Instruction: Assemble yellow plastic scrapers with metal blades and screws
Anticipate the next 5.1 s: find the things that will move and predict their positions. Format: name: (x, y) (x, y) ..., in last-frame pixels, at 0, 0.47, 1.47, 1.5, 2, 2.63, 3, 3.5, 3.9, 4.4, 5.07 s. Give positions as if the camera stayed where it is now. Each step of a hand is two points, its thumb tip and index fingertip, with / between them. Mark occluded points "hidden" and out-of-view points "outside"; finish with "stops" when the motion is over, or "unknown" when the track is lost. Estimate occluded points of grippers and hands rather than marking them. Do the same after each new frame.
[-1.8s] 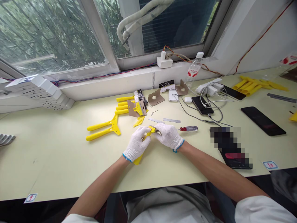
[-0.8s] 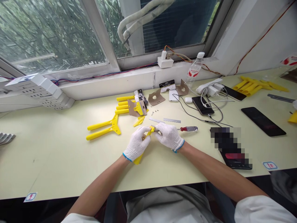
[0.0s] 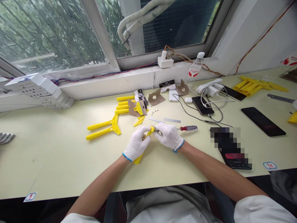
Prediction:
yellow plastic scraper body: (144, 144) (144, 144) (144, 144) (143, 144) (144, 143) (147, 156) (151, 164) (151, 164) (151, 164) (151, 169) (151, 169)
screwdriver with red and clear handle: (179, 129) (179, 128) (180, 128) (179, 129) (180, 130) (185, 138) (193, 151) (192, 149) (192, 150) (192, 155) (193, 154)
left hand: (148, 137)/(152, 130) (148, 137)/(152, 130) (148, 136)/(152, 130) (148, 137)/(152, 130) (148, 135)/(151, 129) (152, 145)/(155, 139) (154, 154)/(158, 147) (155, 156)/(159, 147) (156, 156)/(157, 145) (155, 160)/(157, 147) (156, 160)/(157, 147)
right hand: (155, 130)/(155, 131) (156, 130)/(155, 131) (155, 130)/(154, 131) (155, 130)/(154, 131) (154, 129)/(154, 129) (158, 136)/(157, 138) (158, 150)/(159, 143) (162, 145)/(162, 145) (159, 146)/(160, 146) (158, 153)/(160, 145) (159, 154)/(162, 146)

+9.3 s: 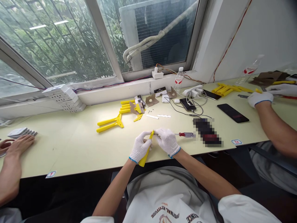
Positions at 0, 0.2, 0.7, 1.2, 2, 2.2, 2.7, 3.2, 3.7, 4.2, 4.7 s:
right hand: (153, 137)/(155, 131) (153, 137)/(154, 131) (153, 137)/(154, 131) (153, 136)/(155, 131) (153, 137)/(154, 131) (153, 137)/(154, 131) (153, 136)/(155, 131) (154, 136)/(155, 130) (157, 134)/(156, 138) (154, 135)/(155, 133) (154, 135)/(155, 133)

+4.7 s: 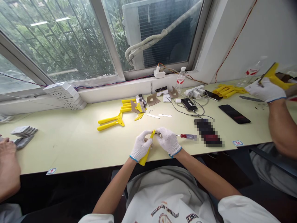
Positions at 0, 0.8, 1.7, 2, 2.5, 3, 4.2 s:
right hand: (155, 135)/(156, 133) (169, 132)/(169, 140) (153, 135)/(155, 130) stops

